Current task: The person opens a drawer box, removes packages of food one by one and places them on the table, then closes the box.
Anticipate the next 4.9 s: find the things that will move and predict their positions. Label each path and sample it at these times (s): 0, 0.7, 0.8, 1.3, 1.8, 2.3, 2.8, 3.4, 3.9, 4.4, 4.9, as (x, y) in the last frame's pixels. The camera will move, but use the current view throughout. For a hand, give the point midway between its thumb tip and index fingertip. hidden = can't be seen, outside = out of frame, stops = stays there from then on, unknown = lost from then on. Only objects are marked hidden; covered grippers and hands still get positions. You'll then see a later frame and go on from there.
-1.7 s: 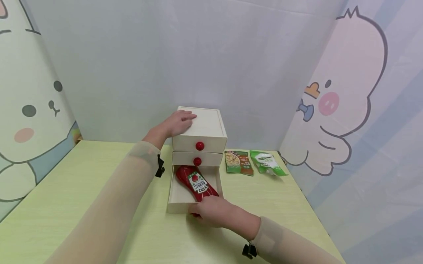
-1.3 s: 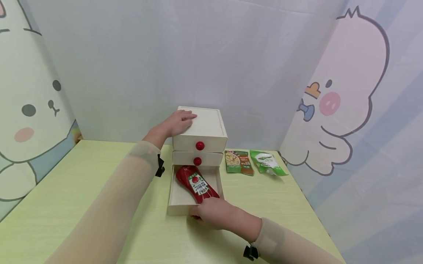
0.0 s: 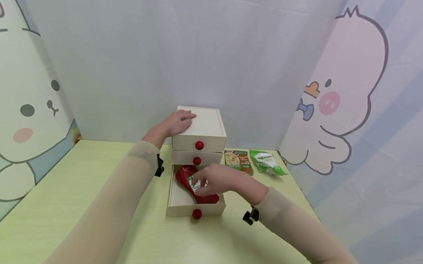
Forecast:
red ketchup pouch: (195, 185) (195, 185) (195, 185) (195, 185) (194, 184) (193, 182) (196, 184) (210, 184) (232, 179) (251, 179) (260, 185)
right hand: (195, 194) (193, 187) (192, 188) (190, 188) (190, 185) (189, 184) (196, 190) (210, 192) (235, 188) (253, 186) (262, 192)

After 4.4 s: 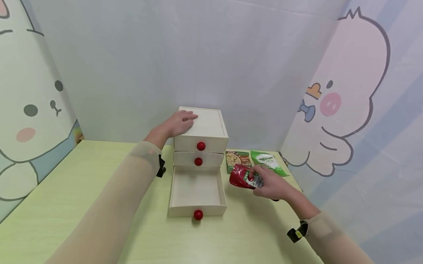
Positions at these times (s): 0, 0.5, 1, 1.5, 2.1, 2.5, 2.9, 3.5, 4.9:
red ketchup pouch: (252, 180) (261, 186) (267, 188) (268, 188) (271, 191) stops
right hand: (254, 187) (263, 194) (271, 196) (272, 195) (245, 185) (217, 196) (200, 221) (196, 225) (196, 223)

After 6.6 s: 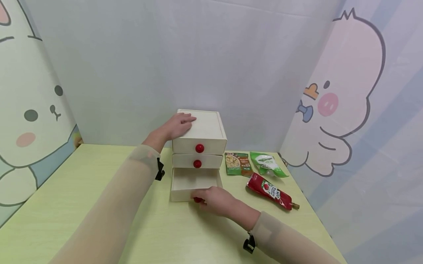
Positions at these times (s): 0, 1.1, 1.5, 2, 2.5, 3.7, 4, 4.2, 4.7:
white drawer with red knob: (197, 183) (195, 183) (196, 182) (196, 181) (196, 179) (196, 175) stops
right hand: (195, 205) (193, 206) (194, 205) (194, 202) (194, 197) (194, 186) (193, 183) stops

